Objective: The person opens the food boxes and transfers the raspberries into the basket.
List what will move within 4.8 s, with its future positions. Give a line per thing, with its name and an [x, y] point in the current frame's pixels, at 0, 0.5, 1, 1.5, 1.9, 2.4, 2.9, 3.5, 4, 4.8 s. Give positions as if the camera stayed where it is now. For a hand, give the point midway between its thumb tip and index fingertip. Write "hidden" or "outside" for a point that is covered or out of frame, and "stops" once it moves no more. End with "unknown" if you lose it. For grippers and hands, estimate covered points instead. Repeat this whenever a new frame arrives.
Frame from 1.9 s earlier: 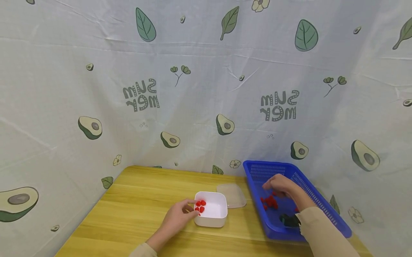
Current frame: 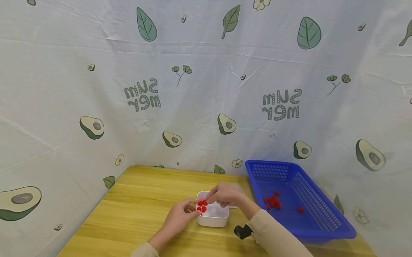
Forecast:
red raspberry: hidden hidden hidden hidden hidden hidden [210, 201] [231, 192] [253, 190] [276, 196]
right hand: [214, 204] [211, 212] [209, 218] [208, 216] [207, 216] [210, 213] [218, 204] [240, 195] [263, 193] [288, 199]

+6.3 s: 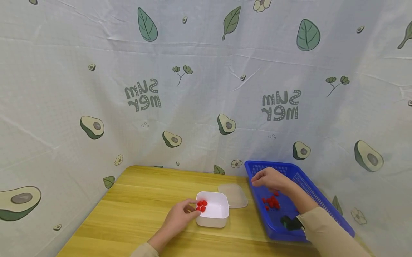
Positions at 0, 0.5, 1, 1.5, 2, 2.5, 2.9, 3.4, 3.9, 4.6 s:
red raspberry: [203, 208] [203, 208] [203, 208] [203, 208] [203, 208] [203, 208] [203, 208] [202, 210] [202, 210] [209, 198]
right hand: [260, 186] [245, 185] [231, 190] [219, 197] [214, 201] [212, 206] [212, 209] [210, 212] [211, 212] [216, 201]

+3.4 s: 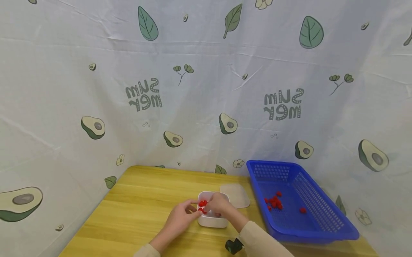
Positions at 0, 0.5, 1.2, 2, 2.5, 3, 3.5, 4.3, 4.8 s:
red raspberry: [204, 211] [204, 210] [211, 198] [236, 187] [255, 184] [273, 188] [286, 196] hidden hidden
right hand: [212, 212] [213, 212] [218, 201] [243, 188] [263, 186] [282, 191] [301, 197] [275, 189] [250, 189]

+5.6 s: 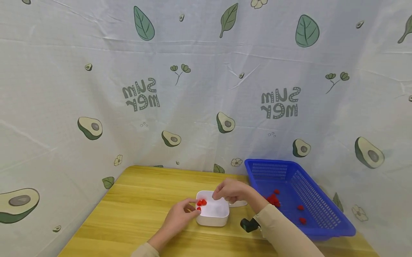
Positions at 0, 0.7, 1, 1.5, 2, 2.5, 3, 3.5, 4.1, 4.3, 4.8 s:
red raspberry: [198, 208] [198, 208] [198, 208] [198, 208] [198, 208] [199, 207] [199, 207] [199, 208] [207, 192] [214, 187] [238, 178]
right hand: [221, 200] [212, 215] [211, 218] [208, 215] [208, 213] [208, 212] [209, 212] [208, 211] [216, 196] [223, 190] [247, 181]

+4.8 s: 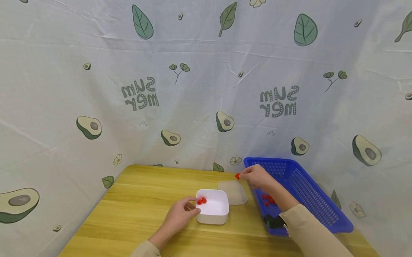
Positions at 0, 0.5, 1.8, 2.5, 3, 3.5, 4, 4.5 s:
red raspberry: [238, 176] [256, 178] [283, 201] stops
right hand: [247, 179] [266, 182] [290, 189] [258, 180] [242, 183] [225, 192] [214, 197] [212, 200]

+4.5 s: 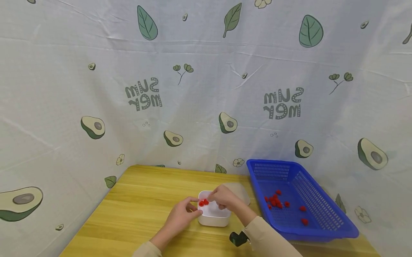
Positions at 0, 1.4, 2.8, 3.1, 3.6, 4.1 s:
red raspberry: [206, 202] [204, 203] [205, 200] [207, 197] [212, 191] [224, 180]
right hand: [214, 202] [214, 207] [216, 205] [216, 201] [222, 194] [235, 184]

